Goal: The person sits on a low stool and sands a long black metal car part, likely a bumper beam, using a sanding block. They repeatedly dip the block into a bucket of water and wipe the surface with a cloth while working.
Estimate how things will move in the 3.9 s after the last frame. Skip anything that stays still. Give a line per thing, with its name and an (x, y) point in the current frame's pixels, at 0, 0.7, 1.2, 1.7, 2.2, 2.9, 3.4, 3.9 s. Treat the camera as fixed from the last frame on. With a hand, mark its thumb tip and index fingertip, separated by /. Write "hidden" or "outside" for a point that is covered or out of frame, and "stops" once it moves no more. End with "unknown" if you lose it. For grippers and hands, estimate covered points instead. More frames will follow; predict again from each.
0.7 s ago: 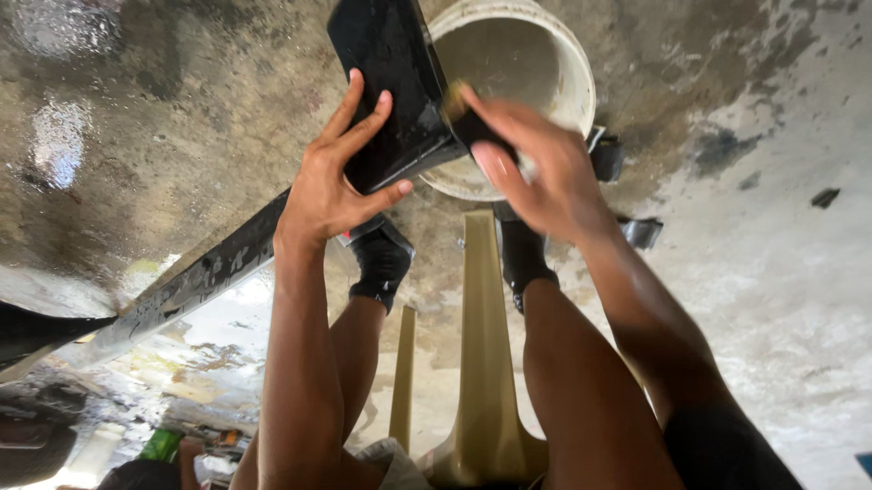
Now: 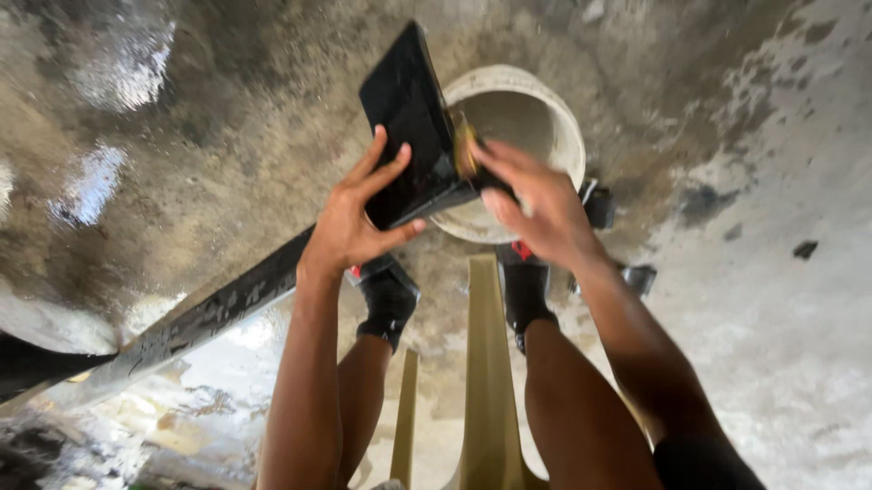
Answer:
long black bumper beam: (313, 248) (301, 250) (289, 256) stops
yellow sanding block with black sandpaper: (474, 158) (453, 107) (444, 104) (458, 126) (467, 138) (467, 134) (479, 161) (465, 140)
right hand: (484, 196)/(474, 144) (462, 141)/(449, 97) (464, 141)/(450, 96) (468, 160)/(464, 115) (475, 179)/(481, 143) (477, 164)/(478, 139) (488, 188)/(489, 166) (479, 173)/(479, 153)

